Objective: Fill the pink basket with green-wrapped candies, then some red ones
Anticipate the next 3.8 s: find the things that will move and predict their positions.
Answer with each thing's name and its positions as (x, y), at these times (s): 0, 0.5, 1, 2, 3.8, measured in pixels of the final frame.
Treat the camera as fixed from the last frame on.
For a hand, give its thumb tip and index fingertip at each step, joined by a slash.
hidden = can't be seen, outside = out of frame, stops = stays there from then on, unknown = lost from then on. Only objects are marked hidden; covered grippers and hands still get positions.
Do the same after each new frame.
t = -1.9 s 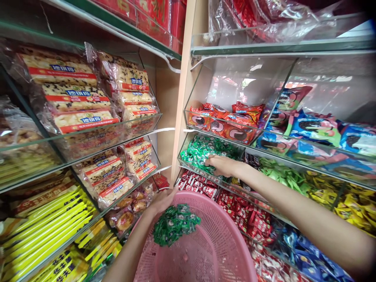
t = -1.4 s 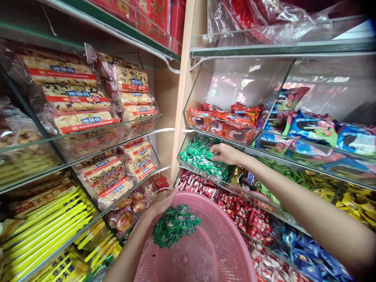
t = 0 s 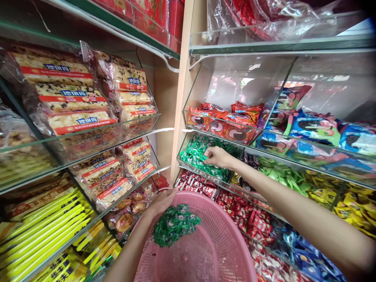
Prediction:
handful of green-wrapped candies: (205, 158) (210, 162) (209, 163) (210, 163) (195, 156)
right hand: (205, 163)/(207, 159) (210, 170)/(210, 164) (210, 169)/(210, 165) (210, 170)/(210, 166) (197, 160)/(194, 155)

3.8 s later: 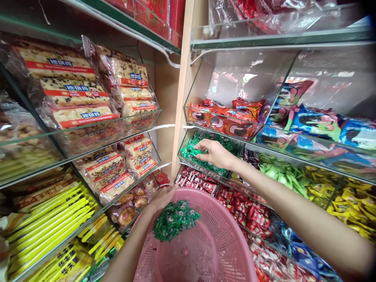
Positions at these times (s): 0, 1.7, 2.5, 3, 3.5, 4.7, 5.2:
handful of green-wrapped candies: hidden (182, 210) (188, 210) (191, 210) (193, 211) (190, 213) (184, 205)
left hand: (178, 185)/(177, 196) (180, 188)/(177, 200) (182, 188)/(181, 195) (183, 188)/(181, 197) (185, 189)/(182, 195) (185, 188)/(181, 196) (183, 186)/(180, 194)
right hand: (197, 156)/(194, 151) (182, 216)/(181, 208) (194, 215)/(185, 205) (199, 210)/(188, 202) (206, 214)/(192, 203) (193, 217)/(188, 205) (182, 208)/(184, 197)

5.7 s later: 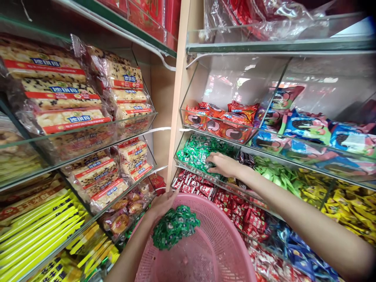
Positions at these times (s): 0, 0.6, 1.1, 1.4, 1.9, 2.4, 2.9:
handful of green-wrapped candies: (209, 164) (210, 164) (204, 160) (203, 160) (203, 155) hidden hidden
right hand: (209, 170)/(207, 164) (212, 169)/(213, 167) (203, 165)/(205, 162) (203, 164)/(203, 162) (204, 160)/(201, 156) (185, 209)/(181, 211) (174, 220)/(172, 220)

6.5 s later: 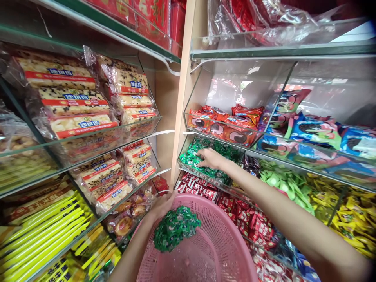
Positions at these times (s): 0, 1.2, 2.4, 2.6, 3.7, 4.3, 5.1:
pink plastic basket: (196, 246) (197, 251) (195, 261) (195, 260) (199, 254) (197, 249) (197, 246)
handful of green-wrapped candies: hidden hidden (161, 258) (162, 259) (179, 194) (213, 165) (208, 163)
left hand: (177, 191)/(177, 201) (178, 192)/(177, 202) (174, 191)/(171, 209) unknown
right hand: (198, 166)/(197, 157) (202, 158)/(200, 154) (163, 265)/(161, 264) (165, 271)/(163, 262) (180, 199)/(181, 195) (216, 172)/(213, 166) (205, 167)/(210, 166)

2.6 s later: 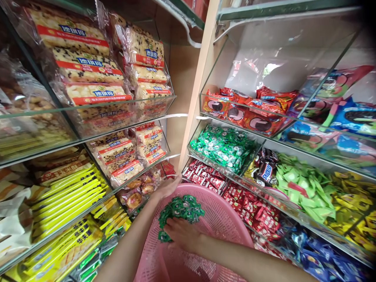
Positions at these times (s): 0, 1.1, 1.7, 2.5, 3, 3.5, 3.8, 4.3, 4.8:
pink plastic basket: (198, 237) (201, 232) (200, 228) (201, 226) stops
handful of green-wrapped candies: (167, 231) (187, 177) (224, 153) (219, 150) (218, 151) (221, 152) (222, 147) (218, 152) (217, 152)
right hand: (169, 241)/(168, 234) (188, 181)/(190, 178) (226, 160)/(224, 154) (216, 154)/(221, 153) (219, 155)/(218, 152) (224, 161)/(219, 151) (225, 154)/(219, 146) (219, 162)/(215, 152) (218, 158)/(215, 152)

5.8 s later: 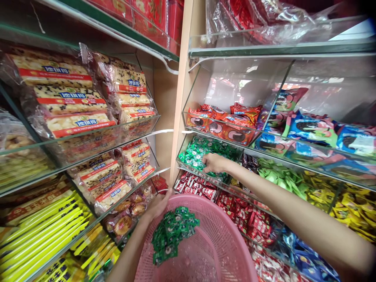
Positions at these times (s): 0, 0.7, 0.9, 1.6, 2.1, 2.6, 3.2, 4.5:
pink plastic basket: (194, 245) (194, 245) (194, 245) (194, 244) (195, 244) (195, 244) (195, 246) (194, 255)
right hand: (204, 172)/(203, 167) (204, 171)/(205, 169) (206, 172)/(204, 169) (202, 161)/(200, 157) (198, 162)/(198, 153) (200, 163)/(202, 161) (204, 157)/(204, 155) (167, 257)/(167, 244)

